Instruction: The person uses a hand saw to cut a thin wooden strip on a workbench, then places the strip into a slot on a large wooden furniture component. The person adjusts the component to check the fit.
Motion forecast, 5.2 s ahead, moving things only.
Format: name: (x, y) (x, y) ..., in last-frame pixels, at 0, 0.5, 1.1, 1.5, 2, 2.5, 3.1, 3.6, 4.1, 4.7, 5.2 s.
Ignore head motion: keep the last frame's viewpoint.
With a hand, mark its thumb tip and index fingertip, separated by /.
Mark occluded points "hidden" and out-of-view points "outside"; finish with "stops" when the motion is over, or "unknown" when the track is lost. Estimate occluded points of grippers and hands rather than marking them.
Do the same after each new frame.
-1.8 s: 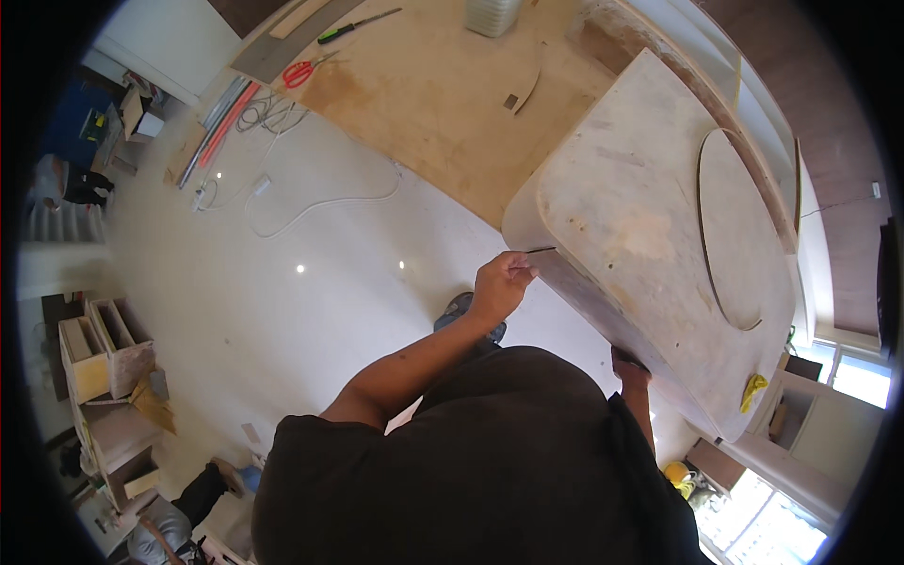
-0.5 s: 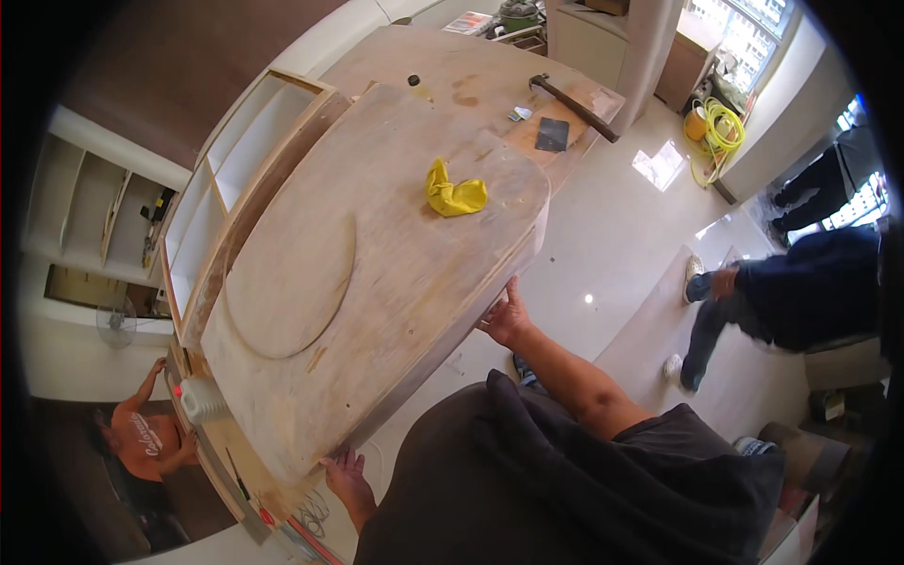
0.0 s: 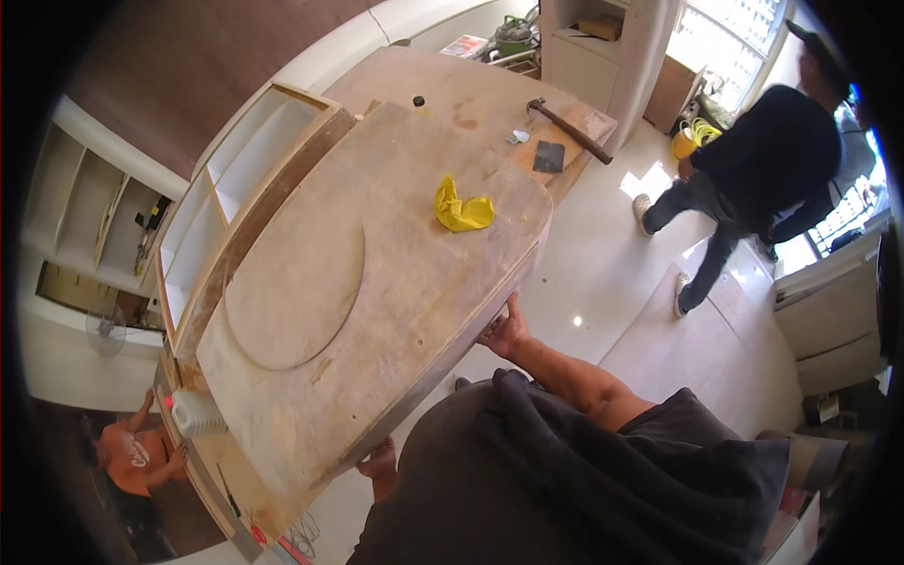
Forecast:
large rounded wooden furniture component: (374, 290) (370, 294) (369, 296) (369, 296) (375, 293) (370, 290) (375, 293) (379, 290) (382, 290) (359, 308) (355, 306)
left hand: (352, 455)/(361, 434) (345, 450)/(347, 435) (362, 436)/(351, 436) (366, 444)/(353, 442) (368, 439)/(351, 435) (367, 445)/(351, 447) (371, 440)/(354, 436) (371, 439)/(355, 437) (347, 441)/(339, 430) (361, 452)/(359, 445) (366, 446)/(362, 436)
right hand: (516, 288)/(480, 306) (527, 278)/(510, 278) (526, 275)/(510, 276) (527, 273)/(508, 277) (526, 273)/(510, 277) (526, 272)/(508, 276) (529, 272)/(513, 277) (531, 270)/(513, 278) (532, 268)/(511, 277) (548, 252)/(525, 269) (544, 240)/(530, 260)

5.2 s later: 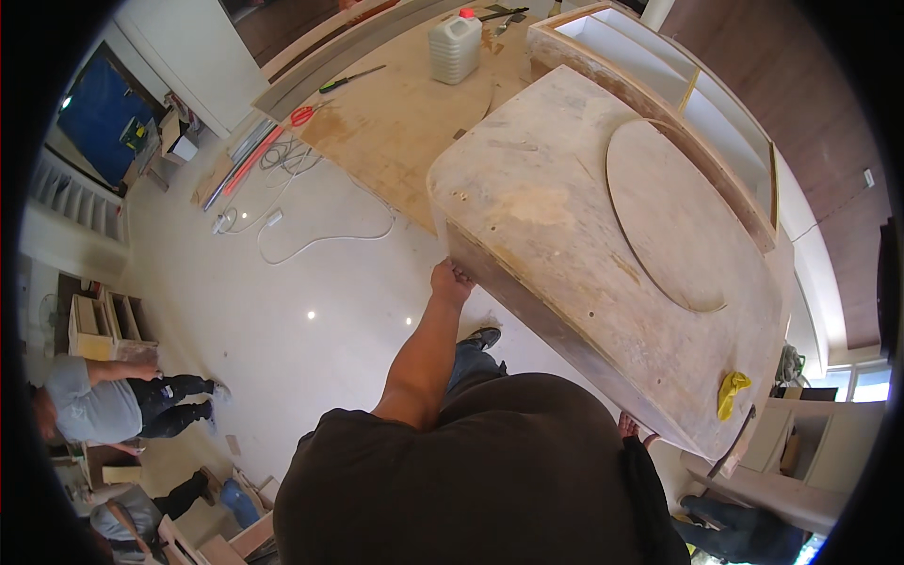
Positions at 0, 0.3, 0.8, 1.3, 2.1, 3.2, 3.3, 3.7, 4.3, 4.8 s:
large rounded wooden furniture component: (614, 254) (614, 256) (607, 252) (608, 251) (621, 257) (592, 256) (600, 262) (594, 256) (619, 271) (628, 286)
left hand: (448, 256)/(460, 251) (451, 258)/(477, 252) (455, 260)/(475, 257) (423, 233)/(434, 241) (482, 138)/(475, 151) (448, 275)/(469, 275) (453, 273)/(473, 268) (450, 277)/(464, 266) (446, 268)/(448, 270) (435, 254)/(448, 253)
right hand: (664, 432)/(641, 414) (661, 435)/(640, 416) (662, 433)/(640, 416) (662, 435)/(638, 414) (661, 430)/(639, 409) (657, 441)/(635, 419) (657, 446)/(636, 424) (659, 440)/(638, 418) (645, 436)/(632, 414) (641, 424)/(635, 409)

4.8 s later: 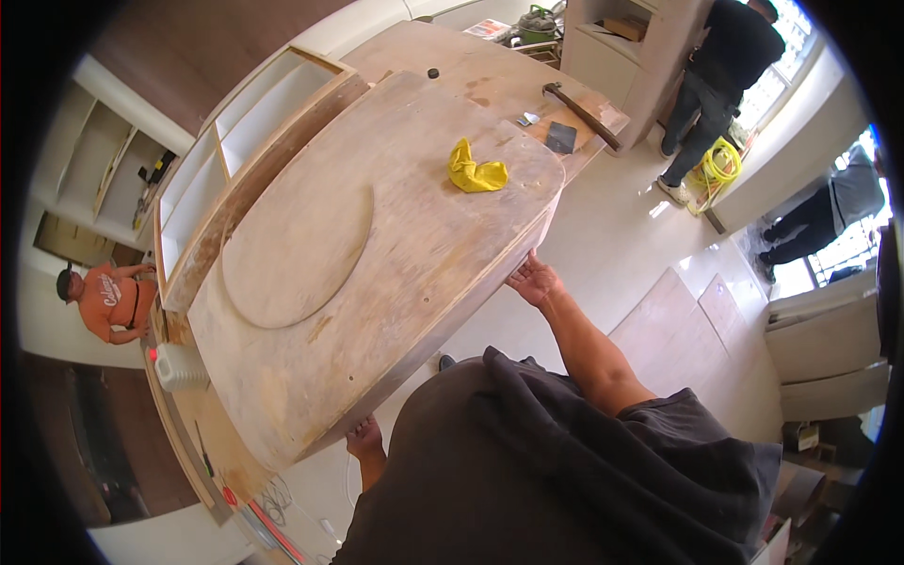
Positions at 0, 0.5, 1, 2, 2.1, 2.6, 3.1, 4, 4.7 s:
large rounded wooden furniture component: (381, 254) (374, 253) (373, 255) (365, 261) (375, 258) (377, 257) (380, 257) (360, 262) (358, 268)

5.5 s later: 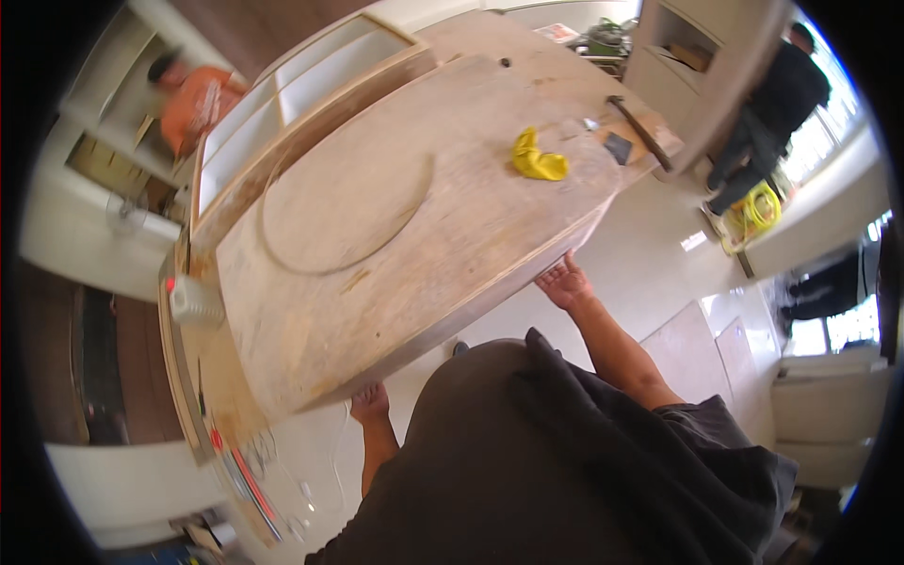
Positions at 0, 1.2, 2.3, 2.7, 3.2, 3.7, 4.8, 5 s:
large rounded wooden furniture component: (417, 219) (416, 231) (400, 222) stops

